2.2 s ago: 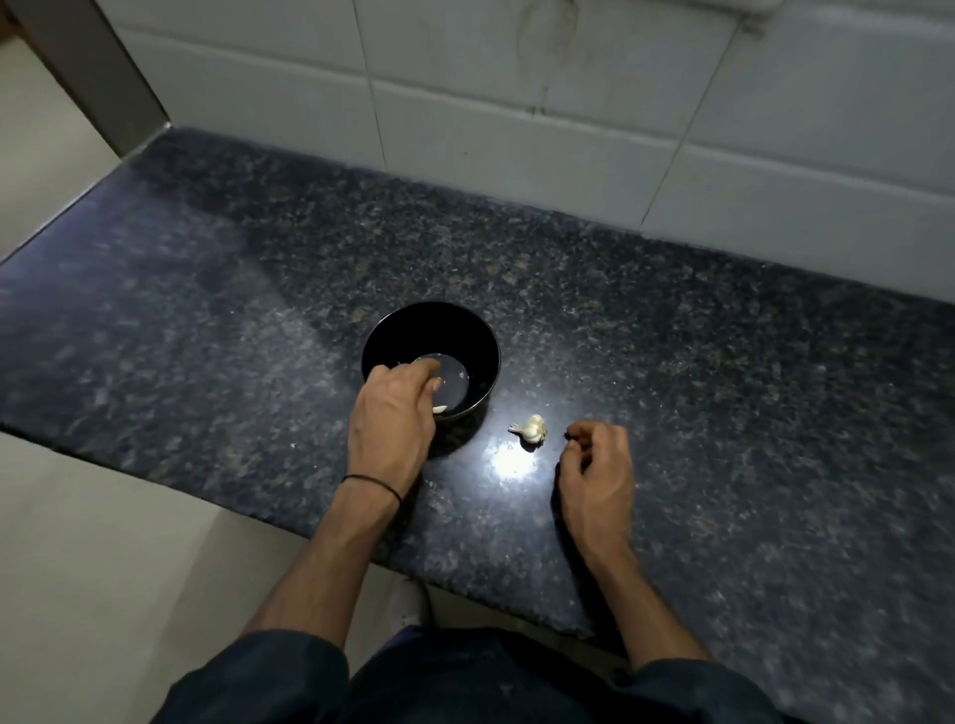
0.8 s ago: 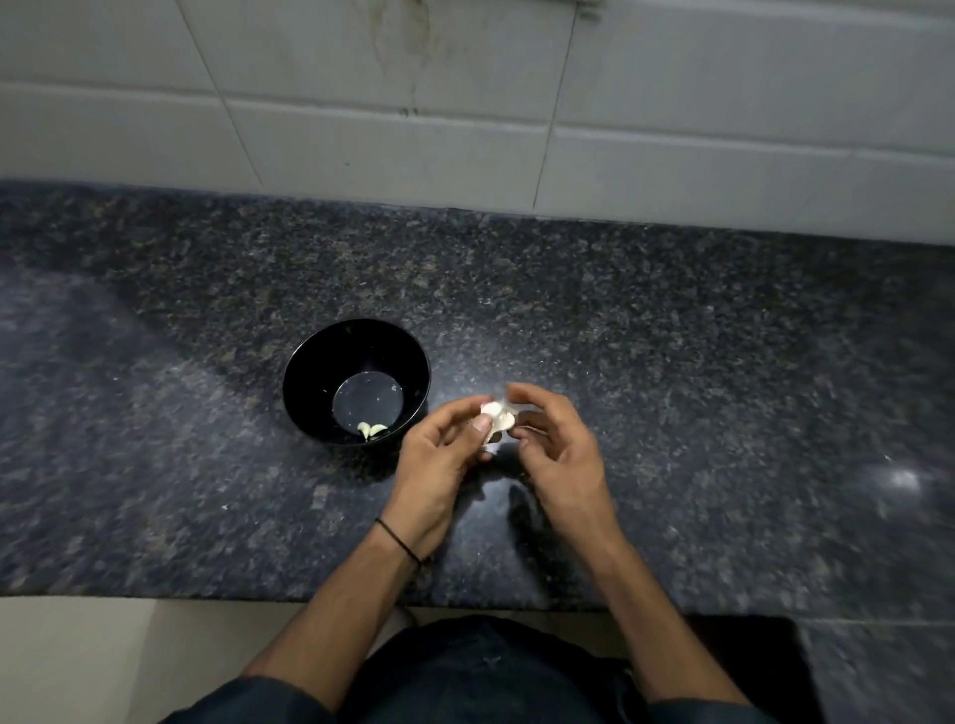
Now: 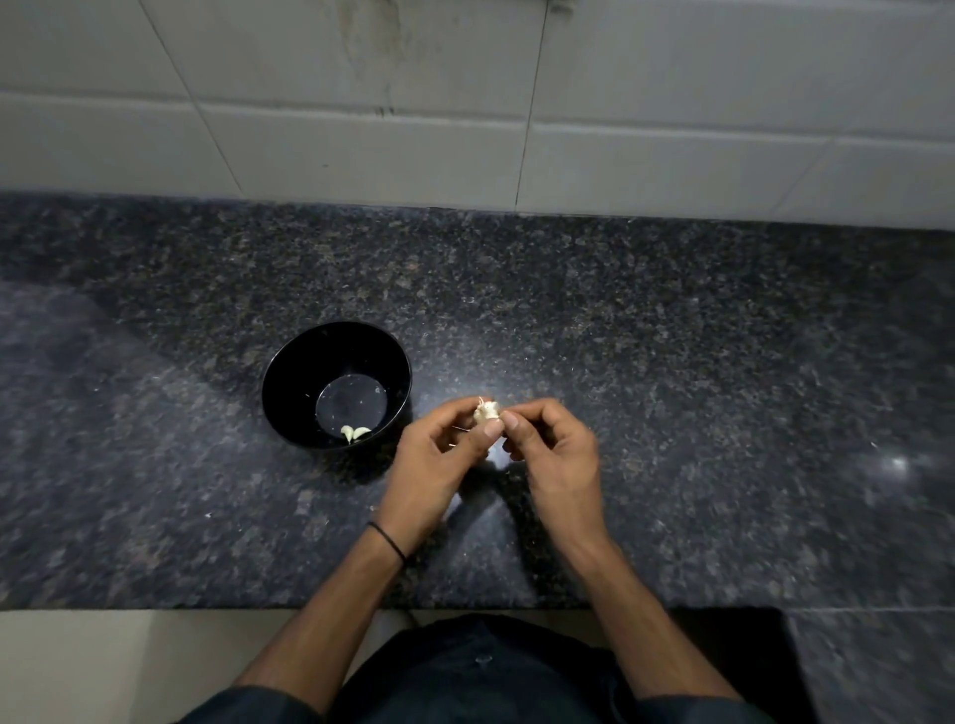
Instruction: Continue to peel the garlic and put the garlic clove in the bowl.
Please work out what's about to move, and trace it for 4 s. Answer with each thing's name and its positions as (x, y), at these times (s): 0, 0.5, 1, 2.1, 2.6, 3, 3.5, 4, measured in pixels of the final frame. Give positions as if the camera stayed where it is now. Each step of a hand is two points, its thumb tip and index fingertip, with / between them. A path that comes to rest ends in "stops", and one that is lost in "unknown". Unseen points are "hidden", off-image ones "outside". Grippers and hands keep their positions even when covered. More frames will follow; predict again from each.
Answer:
garlic bulb: (486, 411) (492, 410) (489, 410) (478, 420) (453, 420) (454, 419) (473, 418) (474, 413)
garlic clove: hidden hidden hidden (418, 326) (418, 326) (406, 317) (489, 331) (521, 464)
left hand: (499, 423)/(494, 403) (489, 413)/(501, 407) (488, 415)/(502, 423) (489, 431)/(483, 407) (462, 429)/(456, 405) (464, 428)/(455, 403) (481, 426)/(472, 401) (511, 463)/(516, 434)
right hand: (506, 415)/(502, 420) (515, 410)/(505, 417) (506, 413)/(505, 424) (542, 421)/(543, 431) (469, 358)/(464, 354) (407, 331)/(408, 320) (496, 341)/(494, 345) (519, 468)/(531, 446)

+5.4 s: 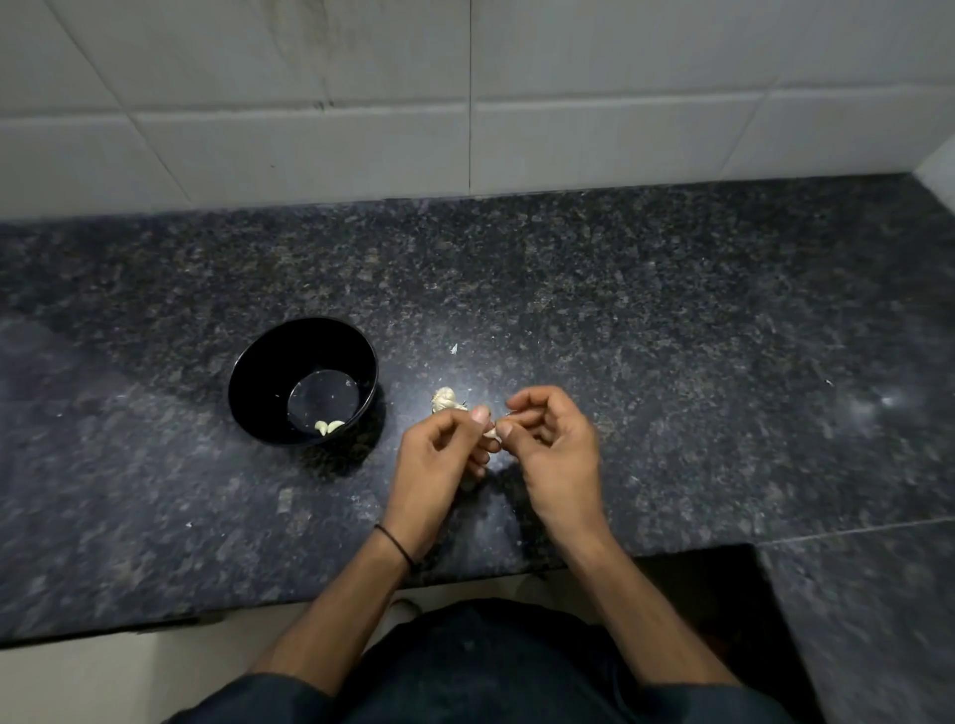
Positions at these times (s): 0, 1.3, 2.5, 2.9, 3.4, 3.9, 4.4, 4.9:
garlic clove: (491, 433) (504, 410) (492, 397) (493, 403) (495, 411) stops
left hand: (483, 419)/(491, 431) (488, 413)/(501, 402) (482, 406)/(491, 404) (484, 409)/(492, 408) (489, 410)/(489, 429) (488, 414)/(489, 435) (484, 410)/(489, 430) (485, 410)/(490, 425)
right hand: (503, 424)/(511, 405) (501, 414)/(497, 421) (521, 411)/(516, 422) (502, 405)/(499, 402) (503, 407)/(498, 410) stops

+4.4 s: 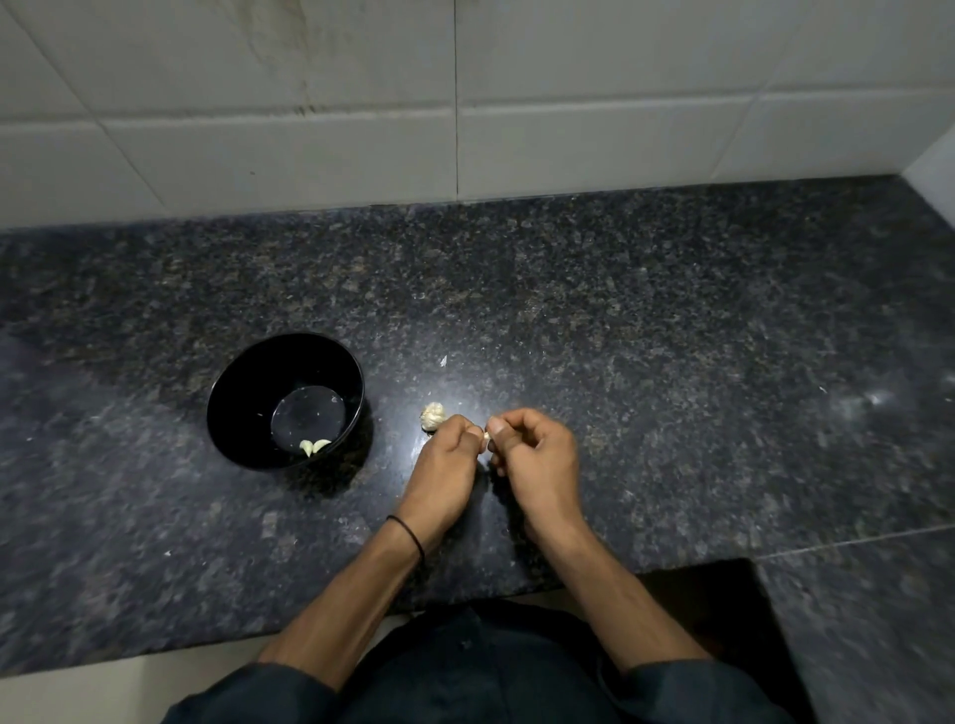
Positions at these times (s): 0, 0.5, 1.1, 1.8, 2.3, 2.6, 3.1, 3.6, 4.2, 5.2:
garlic clove: (486, 436) (486, 433) (489, 434) (486, 434) (497, 438) (504, 441) (507, 436) (502, 441) (495, 431) (497, 435)
left hand: (475, 426)/(480, 449) (476, 427)/(481, 443) (477, 424)/(479, 445) (477, 431)/(478, 447) (480, 419)/(476, 445) (487, 433)/(486, 442) (500, 434)/(503, 441) (490, 445)/(499, 445) (483, 431)/(490, 434) (483, 433)/(497, 419)
right hand: (492, 422)/(489, 436) (492, 421)/(488, 430) (500, 428)/(492, 434) (498, 433)/(491, 432) (505, 447)/(498, 438) (520, 433)/(510, 436) (516, 434)/(508, 440) (508, 437)/(503, 440) (510, 433)/(499, 441) (512, 433)/(507, 445)

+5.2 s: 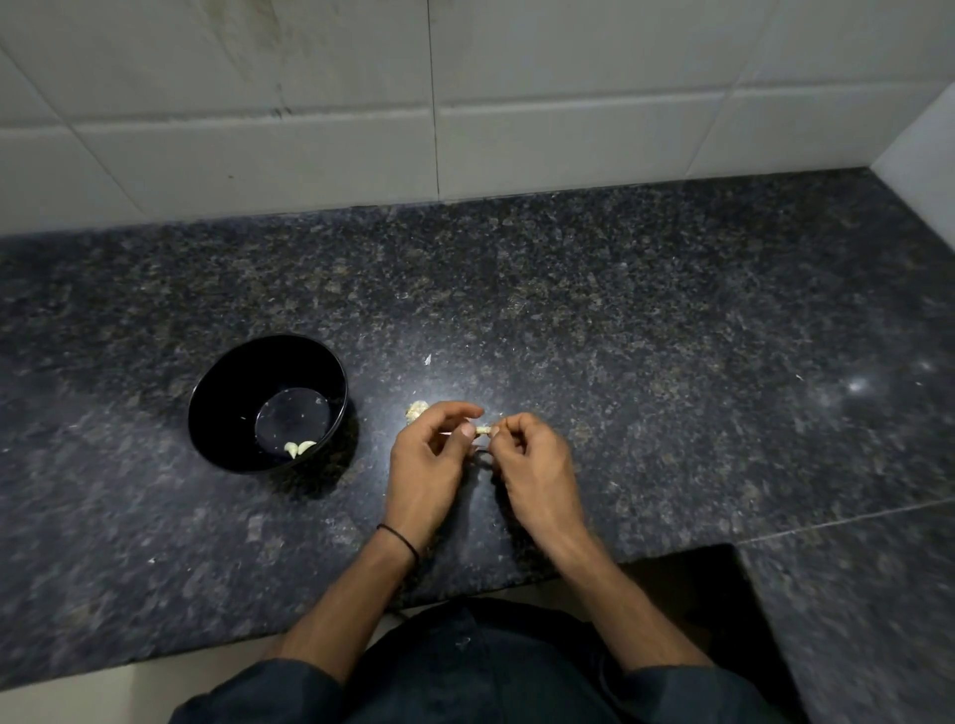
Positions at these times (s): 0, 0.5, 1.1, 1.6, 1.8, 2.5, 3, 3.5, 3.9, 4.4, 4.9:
right hand: (496, 428)/(491, 440) (493, 421)/(488, 431) (503, 427)/(493, 435) (481, 427)/(485, 424) (487, 422)/(482, 424) (488, 422)/(478, 422) (492, 424)/(482, 432) (497, 428)/(487, 442) (498, 426)/(491, 441) (498, 426)/(495, 441) (515, 415)/(523, 449)

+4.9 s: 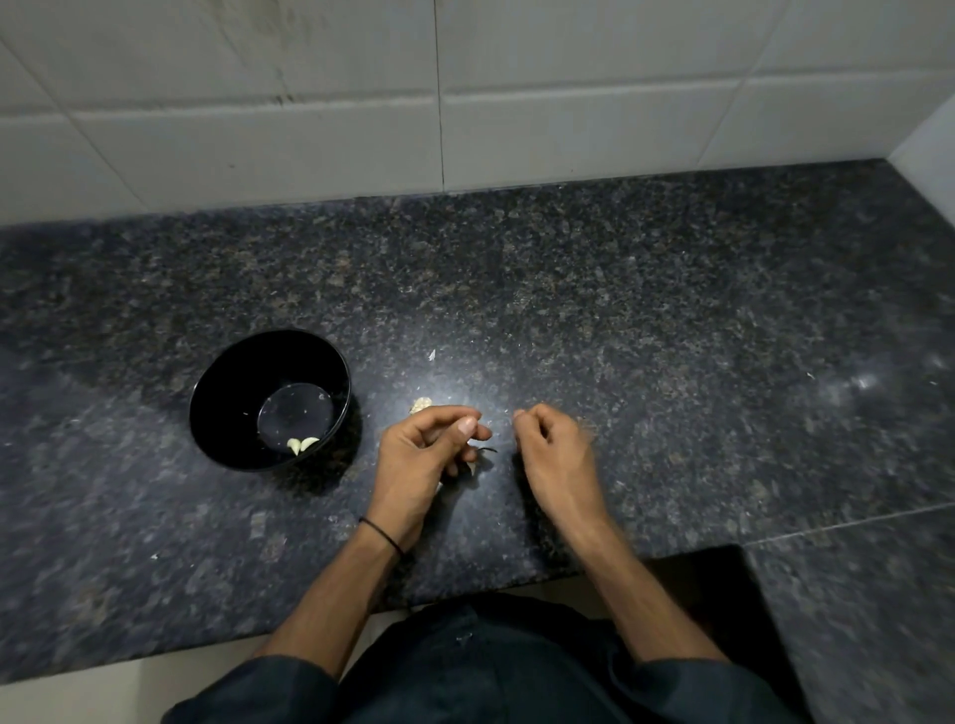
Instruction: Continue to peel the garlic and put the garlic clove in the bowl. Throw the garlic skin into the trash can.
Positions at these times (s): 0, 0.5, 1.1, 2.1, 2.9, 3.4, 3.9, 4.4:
garlic clove: (476, 421) (439, 440) hidden (407, 455) stops
garlic skin pieces: (486, 451) (486, 451) (486, 451) (493, 477) outside outside outside hidden
left hand: (469, 425)/(475, 418) (430, 443)/(439, 434) (406, 452)/(413, 445) (426, 494)/(432, 482) outside outside outside outside
right hand: (521, 414)/(528, 449) (522, 429)/(509, 425) (477, 421)/(465, 412) (501, 471)/(488, 473) outside outside outside outside

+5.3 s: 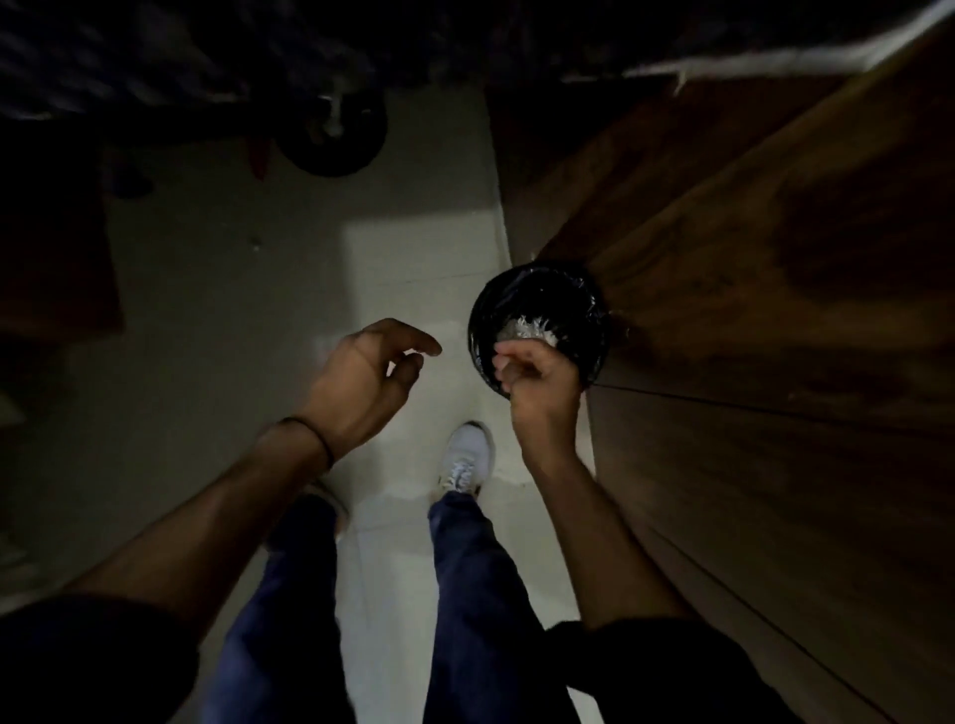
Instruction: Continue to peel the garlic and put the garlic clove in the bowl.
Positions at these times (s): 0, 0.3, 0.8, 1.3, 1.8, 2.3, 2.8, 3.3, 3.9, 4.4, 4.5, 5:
left hand: (409, 359)/(433, 353) outside unknown
right hand: (501, 371)/(488, 353) (90, 366)/(56, 345) unknown

